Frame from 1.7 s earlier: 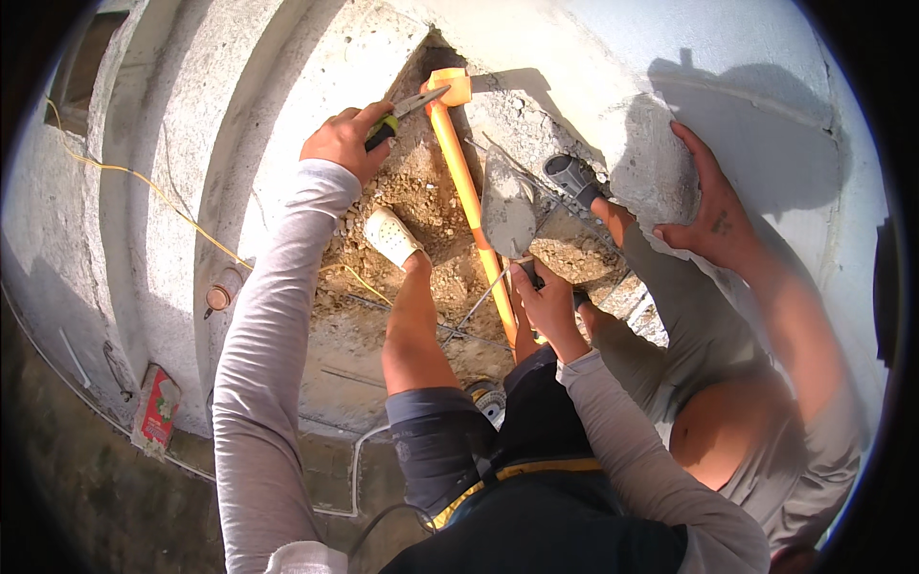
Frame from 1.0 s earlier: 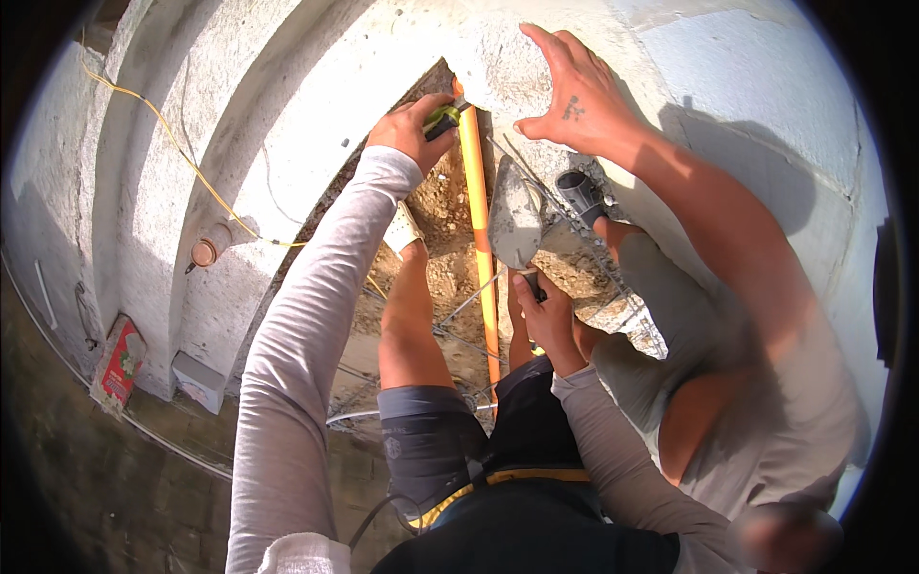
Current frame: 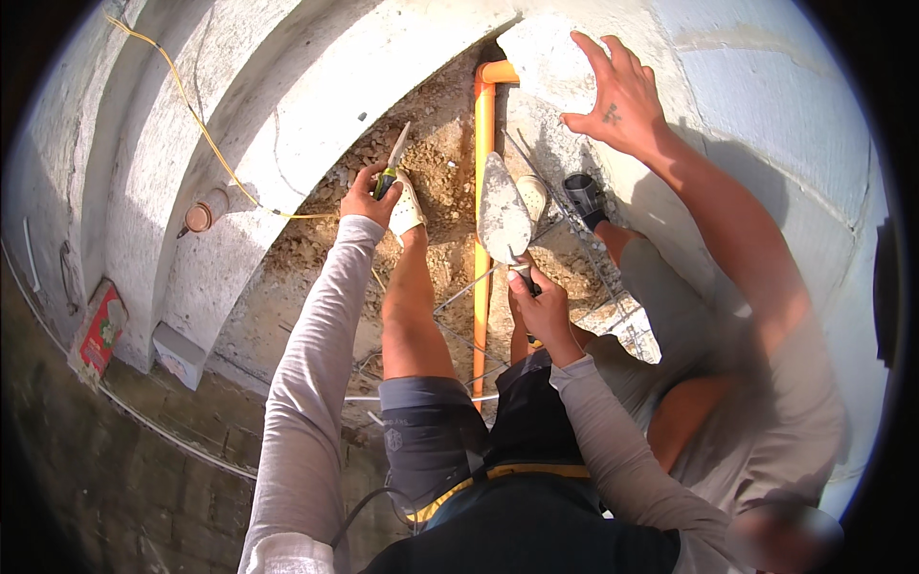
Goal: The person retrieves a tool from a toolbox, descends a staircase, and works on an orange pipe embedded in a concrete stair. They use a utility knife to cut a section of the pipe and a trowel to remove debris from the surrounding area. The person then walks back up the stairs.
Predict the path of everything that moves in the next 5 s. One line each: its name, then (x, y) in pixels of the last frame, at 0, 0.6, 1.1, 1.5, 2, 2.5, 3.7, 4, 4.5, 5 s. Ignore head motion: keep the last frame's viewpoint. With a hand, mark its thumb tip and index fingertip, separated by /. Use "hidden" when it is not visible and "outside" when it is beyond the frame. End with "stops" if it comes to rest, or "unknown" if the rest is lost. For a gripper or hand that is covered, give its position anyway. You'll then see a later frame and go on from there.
long-nose pliers with green-black handles: (389, 171) (384, 199) (424, 181) (414, 248) (408, 314) (415, 311) (417, 310) (409, 374) (409, 407) (333, 389)
masonry trowel: (504, 224) (500, 224) (521, 219) (521, 250) (594, 162) (581, 158) (576, 173) (547, 273) (422, 325) (326, 354)
small black lighter: (530, 284) (529, 283) hidden hidden hidden (607, 217) (608, 251) (536, 297) (424, 363) (347, 404)
left hand: (401, 187)/(381, 167) (395, 213)/(378, 196) (432, 200)/(416, 171) (424, 266)/(405, 243) (423, 324)/(408, 314) (428, 321)/(411, 311) (429, 321)/(413, 311) (419, 376)/(421, 373) (413, 407)/(421, 395) (340, 387)/(347, 380)
right hand: (511, 277)/(514, 265) (510, 278)/(516, 263) (524, 273)/(530, 263) (526, 301)/(531, 286) (593, 223)/(606, 203) (589, 206)/(591, 201) (588, 238)/(592, 219) (578, 306)/(577, 296) (472, 377)/(467, 342) (333, 402)/(339, 395)

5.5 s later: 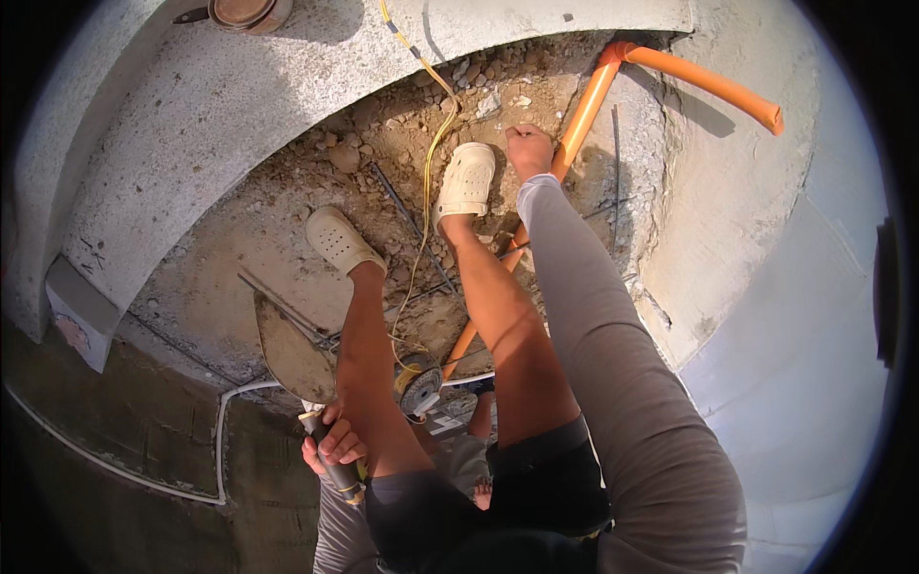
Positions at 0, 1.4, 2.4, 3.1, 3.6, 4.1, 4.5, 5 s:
long-nose pliers with green-black handles: hidden hidden hidden (383, 379) (249, 382) (204, 392) (72, 345) (38, 295)
masonry trowel: (299, 366) (379, 319) (444, 308) (348, 410) (124, 386) (113, 416) hidden hidden
small can with copper-colored lid: (251, 11) (251, 11) (251, 11) (251, 11) (251, 11) (132, 196) hidden hidden
small pale stone: (523, 102) (499, 94) (771, 126) hidden hidden hidden hidden hidden
small black lighter: hidden (511, 114) (767, 163) (441, 363) hidden hidden hidden hidden
left hand: (306, 439)/(323, 422) (334, 430)/(353, 411) (336, 395)/(352, 383) (415, 375)/(405, 361) (267, 375)/(272, 372) (203, 386)/(205, 382) (72, 340)/(78, 346) (36, 293)/(43, 298)
right hand: (508, 128)/(513, 132) (494, 102)/(496, 103) (772, 143)/(761, 141) (420, 367)/(423, 356) (293, 63)/outside (158, 197)/(129, 136) unknown

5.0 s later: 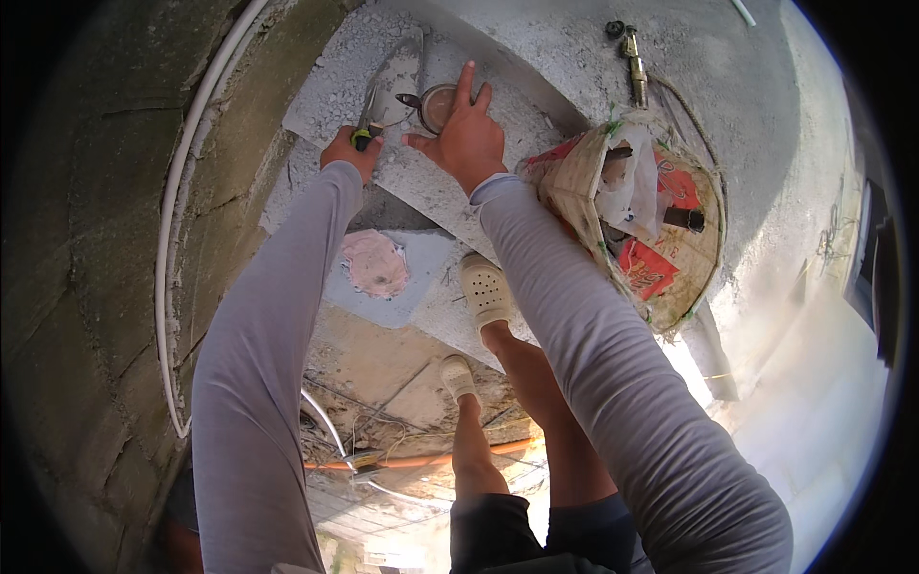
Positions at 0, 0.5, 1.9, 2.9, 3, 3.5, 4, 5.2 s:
long-nose pliers with green-black handles: (363, 131) (355, 393) (772, 365) (505, 307) (523, 314) (546, 319) (650, 388) (341, 406)
red printed rice sack of tools: (632, 215) (632, 215) (632, 215) (632, 215) (625, 222) (627, 221) (686, 197) outside
bent-frame hacksaw: (689, 136) (689, 136) (689, 136) (689, 136) (689, 136) (689, 136) (689, 136) (645, 169)
small black lighter: hidden hidden (774, 424) hidden hidden (733, 243) (790, 197) hidden
left hand: (377, 141)/(351, 135) (369, 407)/(356, 394) (773, 365)/(754, 372) (550, 280)/(513, 306) (556, 288)/(534, 307) (571, 290)/(560, 294) (735, 296)/(689, 309) (374, 397)/(350, 377)
right hand: (410, 142)/(479, 69) (569, 407)/(578, 399) (779, 417)/(773, 413) (598, 80)/(618, 84) (608, 88)/(625, 86) (687, 243)/(695, 191) (778, 189)/(766, 170) (701, 233)/(706, 222)

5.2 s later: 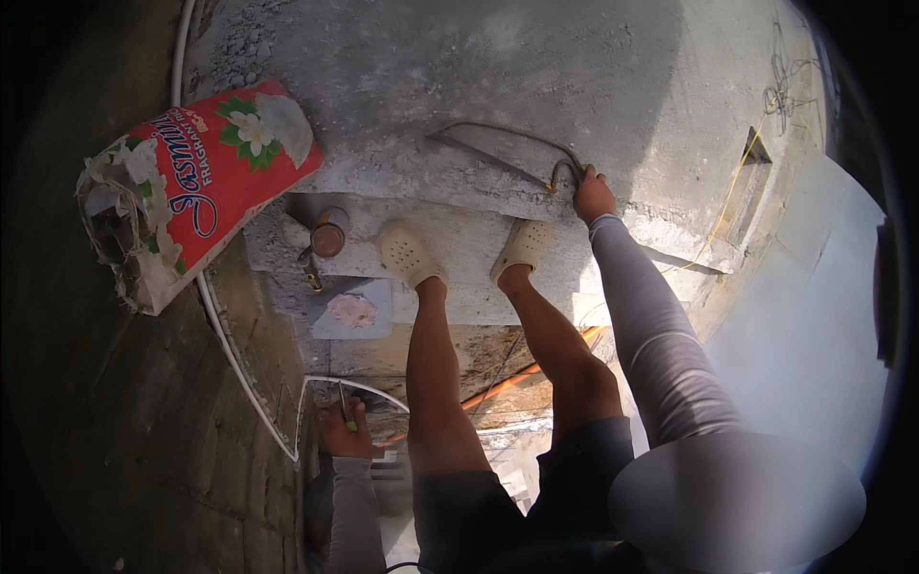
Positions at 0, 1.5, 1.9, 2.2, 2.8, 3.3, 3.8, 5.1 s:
long-nose pliers with green-black handles: (347, 413) hidden (536, 101) hidden hidden hidden hidden hidden
bent-frame hacksaw: (510, 155) (302, 69) (302, 69) hidden hidden hidden hidden hidden
small black lighter: hidden hidden (808, 290) (843, 239) hidden hidden hidden hidden
left hand: (357, 407)/(348, 400) (397, 429)/(381, 422) (575, 143)/(540, 147) unknown
right hand: (583, 187)/(590, 170) (677, 222)/(673, 224) (814, 273)/(802, 289) (834, 288)/(823, 291) unknown

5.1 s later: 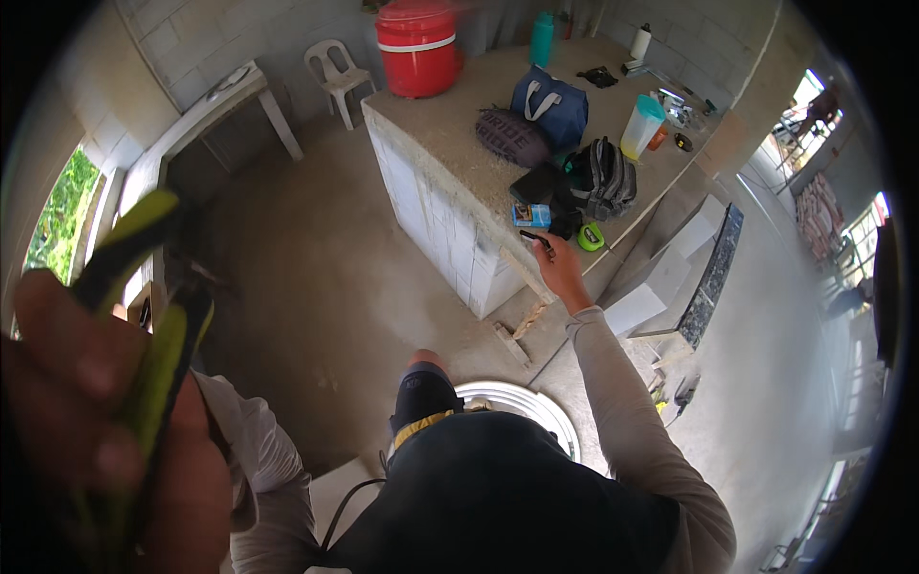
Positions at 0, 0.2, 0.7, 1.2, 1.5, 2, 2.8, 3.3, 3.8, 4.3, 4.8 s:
long-nose pliers with green-black handles: (136, 323) (332, 190) (486, 188) (573, 219) (607, 310) (616, 451) (602, 432) (578, 416) (580, 400) (592, 483) (709, 560)
small black lighter: (536, 238) (538, 213) (530, 227) hidden hidden hidden hidden hidden hidden hidden hidden
cutting pliers with green-black handles: hidden hidden hidden (656, 396) (656, 396) (656, 396) (656, 396) (643, 381) (654, 350) (648, 369) (678, 395)
left hand: outside/(165, 548) (374, 187)/(366, 177) (484, 200)/(482, 184) (574, 230)/(581, 226) (596, 316)/(611, 307) (604, 383)/(593, 375) (632, 395)/(628, 394) (633, 376)/(633, 368) (645, 336)/(646, 336) (635, 350)/(631, 349) (658, 388)/(655, 380)
right hand: (535, 244)/(537, 235) (541, 223)/(541, 215) (543, 239)/(542, 226) (518, 236)/(543, 242) (584, 313)/(596, 315) (604, 453)/(597, 457) (603, 425)/(597, 427) (585, 409)/(573, 413) (586, 400)/(574, 390) (596, 480)/(583, 480) (640, 520)/(633, 525)

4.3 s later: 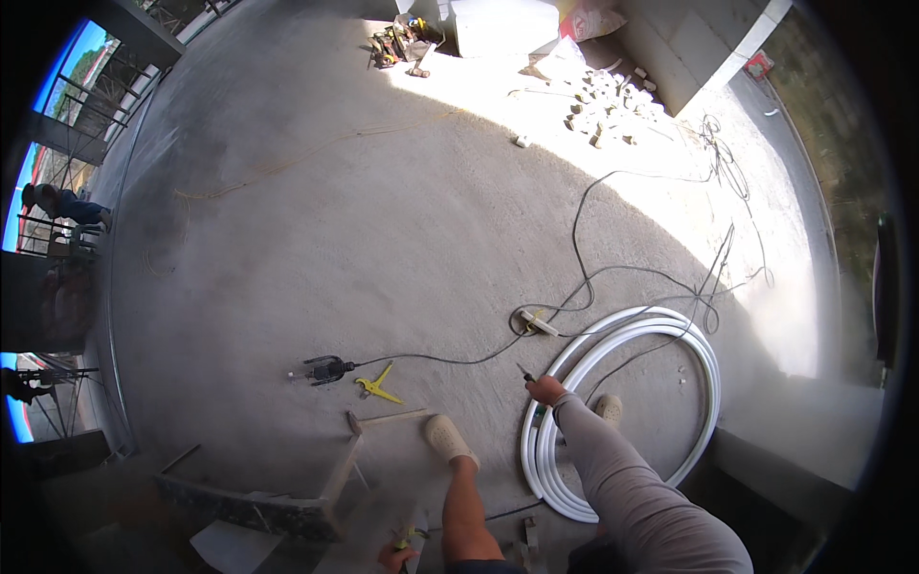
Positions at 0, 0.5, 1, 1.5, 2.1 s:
long-nose pliers with green-black handles: (528, 377) (408, 77) (399, 79) stops
cutting pliers with green-black handles: (406, 538) (395, 536) (394, 518) (664, 397) hidden
left hand: (409, 551)/(411, 547) (408, 526)/(408, 534) (408, 507)/(393, 519) (654, 395)/(628, 403) (858, 329)/(852, 319)
right hand: (525, 383)/(538, 390) (520, 307)/(526, 292) (643, 522)/(643, 521) (741, 466)/(732, 470) (772, 428)/(766, 437)

